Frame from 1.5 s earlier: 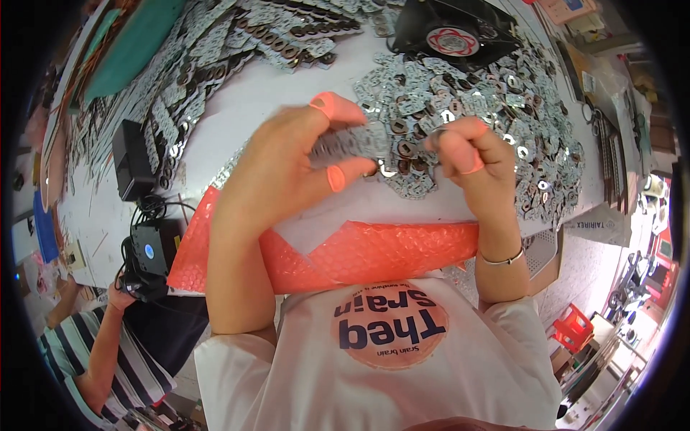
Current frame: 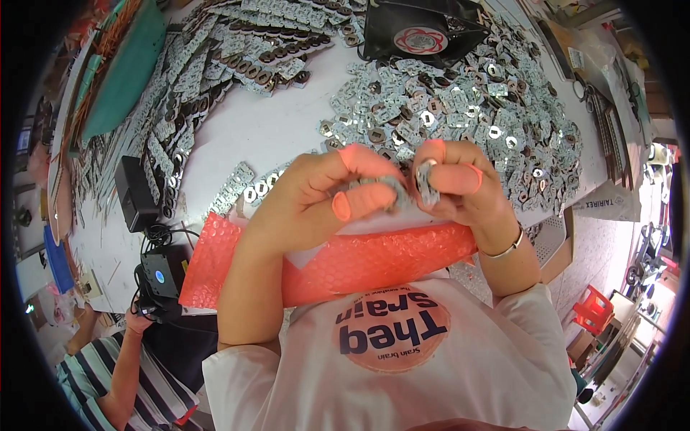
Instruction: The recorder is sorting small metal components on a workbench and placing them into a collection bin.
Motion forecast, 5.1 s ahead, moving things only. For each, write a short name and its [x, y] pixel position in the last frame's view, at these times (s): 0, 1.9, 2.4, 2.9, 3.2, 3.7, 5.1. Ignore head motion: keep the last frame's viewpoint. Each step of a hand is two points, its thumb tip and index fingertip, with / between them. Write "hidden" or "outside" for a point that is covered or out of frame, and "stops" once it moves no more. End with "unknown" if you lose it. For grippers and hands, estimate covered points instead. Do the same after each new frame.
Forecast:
strip of small metal components: [388, 192] [372, 156] [375, 178] [386, 158] [383, 152] [371, 145] [392, 141]
left hand: [392, 208]/[396, 195] [375, 167]/[372, 146] [384, 184]/[381, 167] [382, 164]/[381, 145] [385, 158]/[380, 139] [380, 154]/[377, 131] [382, 152]/[374, 135]
right hand: [422, 183]/[427, 195] [424, 146]/[417, 140] [415, 167]/[413, 175] [415, 149]/[417, 157] [416, 142]/[417, 154] [422, 137]/[420, 126] [414, 135]/[415, 146]

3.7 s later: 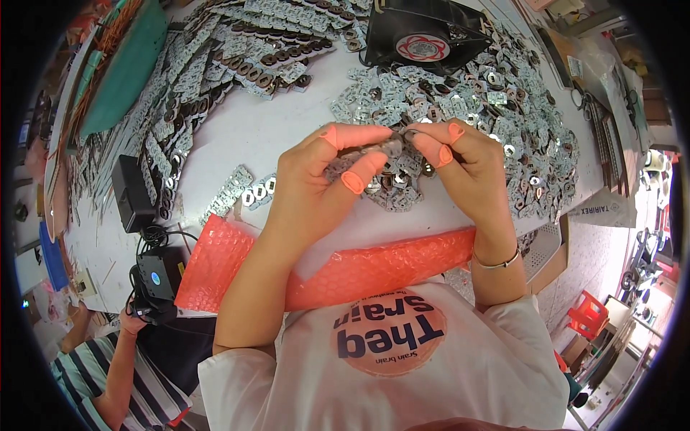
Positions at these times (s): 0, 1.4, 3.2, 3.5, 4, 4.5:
strip of small metal components: [372, 152] [391, 151] hidden [374, 153] [389, 147] [383, 167]
left hand: [380, 161]/[378, 138] [383, 159]/[375, 142] [202, 221]/[198, 242] [394, 161]/[395, 139] [389, 154]/[386, 130] [386, 166]/[381, 145]
right hand: [422, 145]/[420, 134] [415, 143]/[414, 154] [442, 124]/[440, 126] [450, 129]/[449, 141] [427, 146]/[432, 151] [422, 156]/[419, 171]

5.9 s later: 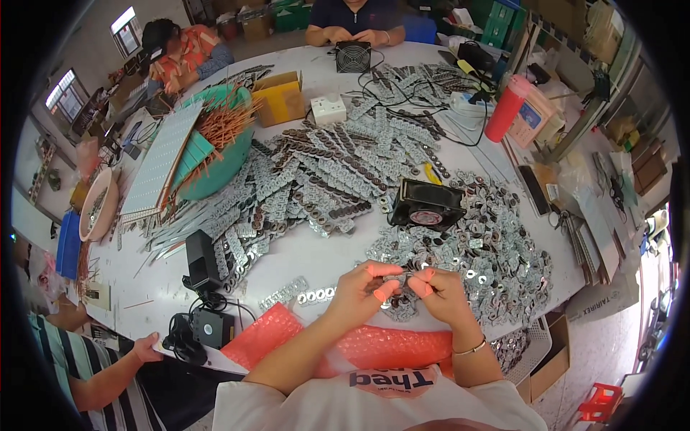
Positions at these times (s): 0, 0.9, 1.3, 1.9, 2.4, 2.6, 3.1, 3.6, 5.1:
strip of small metal components: [395, 279] [406, 280] [404, 287] [402, 276] [399, 282] [401, 282] [405, 295] [410, 283] hidden
left hand: [394, 284]/[396, 272] [396, 291]/[397, 278] [393, 293]/[393, 283] [391, 285]/[394, 275] [393, 288]/[397, 274] [394, 287]/[398, 273] [394, 296]/[402, 284] [401, 298]/[397, 280] [371, 288]/[381, 280]
right hand: [414, 279]/[416, 280] [419, 271]/[419, 281] [412, 284]/[412, 289] [416, 273]/[416, 275] [414, 283]/[415, 284] [413, 286]/[412, 284] [411, 290]/[413, 297] [418, 278]/[416, 283] [411, 285]/[410, 285]

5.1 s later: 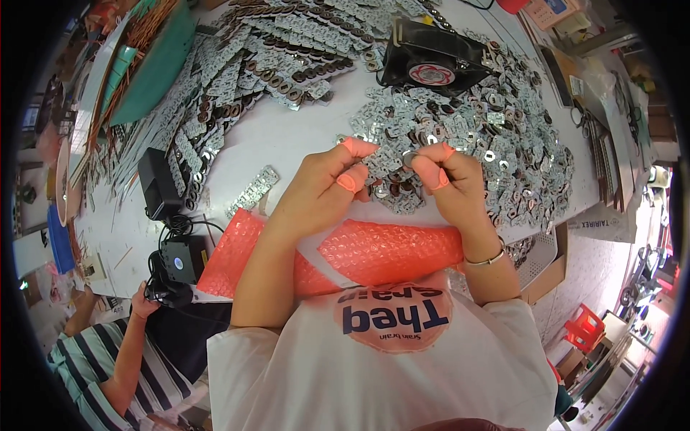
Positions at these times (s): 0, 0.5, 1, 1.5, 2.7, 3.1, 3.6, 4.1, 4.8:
strip of metal components with shiny rings: hidden [344, 137] [395, 161] [386, 185] [406, 164] [391, 149] [390, 169] [396, 188] [408, 162]
left hand: [361, 169]/[374, 157] [340, 137]/[331, 115] [382, 174]/[379, 159] [378, 192]/[377, 182] [397, 173]/[396, 165] [386, 161]/[392, 144] [387, 180]/[391, 161] [391, 191]/[389, 174] [390, 169]/[392, 155]
right hand: [415, 163]/[414, 164] [399, 191]/[397, 188] [423, 164]/[426, 165] [410, 187]/[415, 182] [421, 159]/[420, 169] [432, 145]/[433, 145] [427, 166]/[429, 170] [417, 191]/[420, 193] [422, 162]/[432, 179]

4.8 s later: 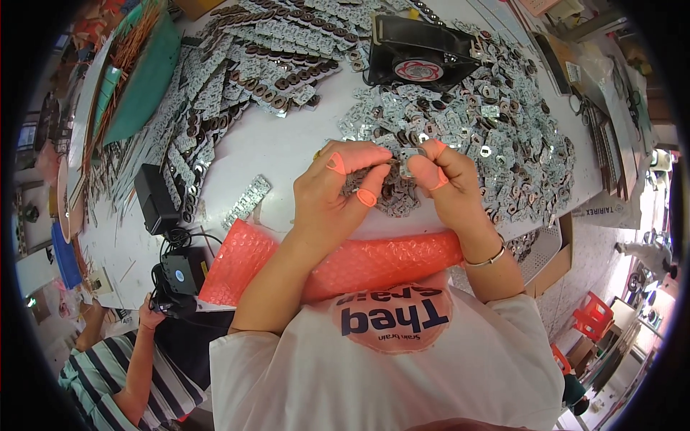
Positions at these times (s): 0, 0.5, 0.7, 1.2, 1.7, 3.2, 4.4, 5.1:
strip of metal components with shiny rings: [396, 164] [394, 156] [401, 161] [414, 151] [401, 167] [391, 162] [378, 165] [395, 165]
left hand: [380, 171]/[379, 157] [378, 171]/[381, 158] [383, 169]/[386, 155] [393, 171]/[399, 154] [397, 180]/[398, 161] [377, 174]/[370, 156] [374, 166]/[370, 150] [381, 175]/[376, 160]
right hand: [412, 162]/[424, 178] [407, 154]/[416, 166] [420, 152]/[424, 158] [425, 158]/[424, 153] [422, 165]/[430, 167] [401, 161]/[403, 168] [401, 173]/[406, 172] [409, 161]/[413, 172]

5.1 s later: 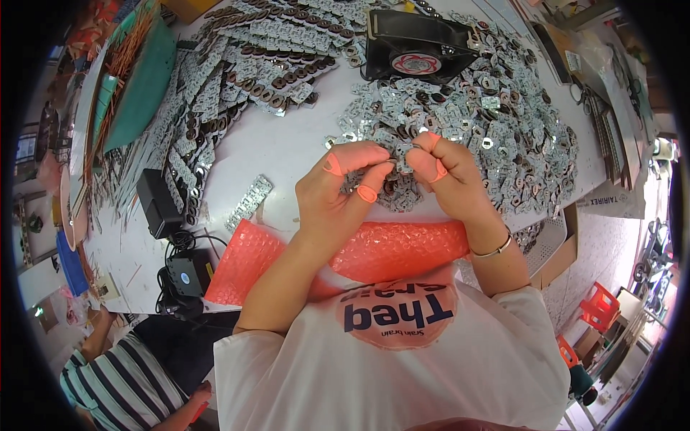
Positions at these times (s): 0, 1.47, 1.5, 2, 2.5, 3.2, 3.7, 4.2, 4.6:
strip of metal components with shiny rings: [397, 161] [389, 158] [389, 158] [388, 165] [387, 164] [402, 151] [416, 145] [386, 155] [356, 155]
left hand: [383, 170]/[377, 155] [381, 163]/[380, 144] [382, 164]/[380, 144] [380, 165]/[377, 149] [390, 173]/[385, 157] [386, 163]/[384, 146] [395, 159]/[392, 141] [376, 170]/[373, 147] [348, 163]/[346, 141]
right hand: [410, 156]/[414, 166] [420, 149]/[419, 149] [419, 150]/[418, 151] [412, 160]/[412, 159] [424, 152]/[416, 160] [414, 147]/[415, 157] [433, 135]/[435, 138] [394, 160]/[392, 155] [381, 168]/[376, 169]

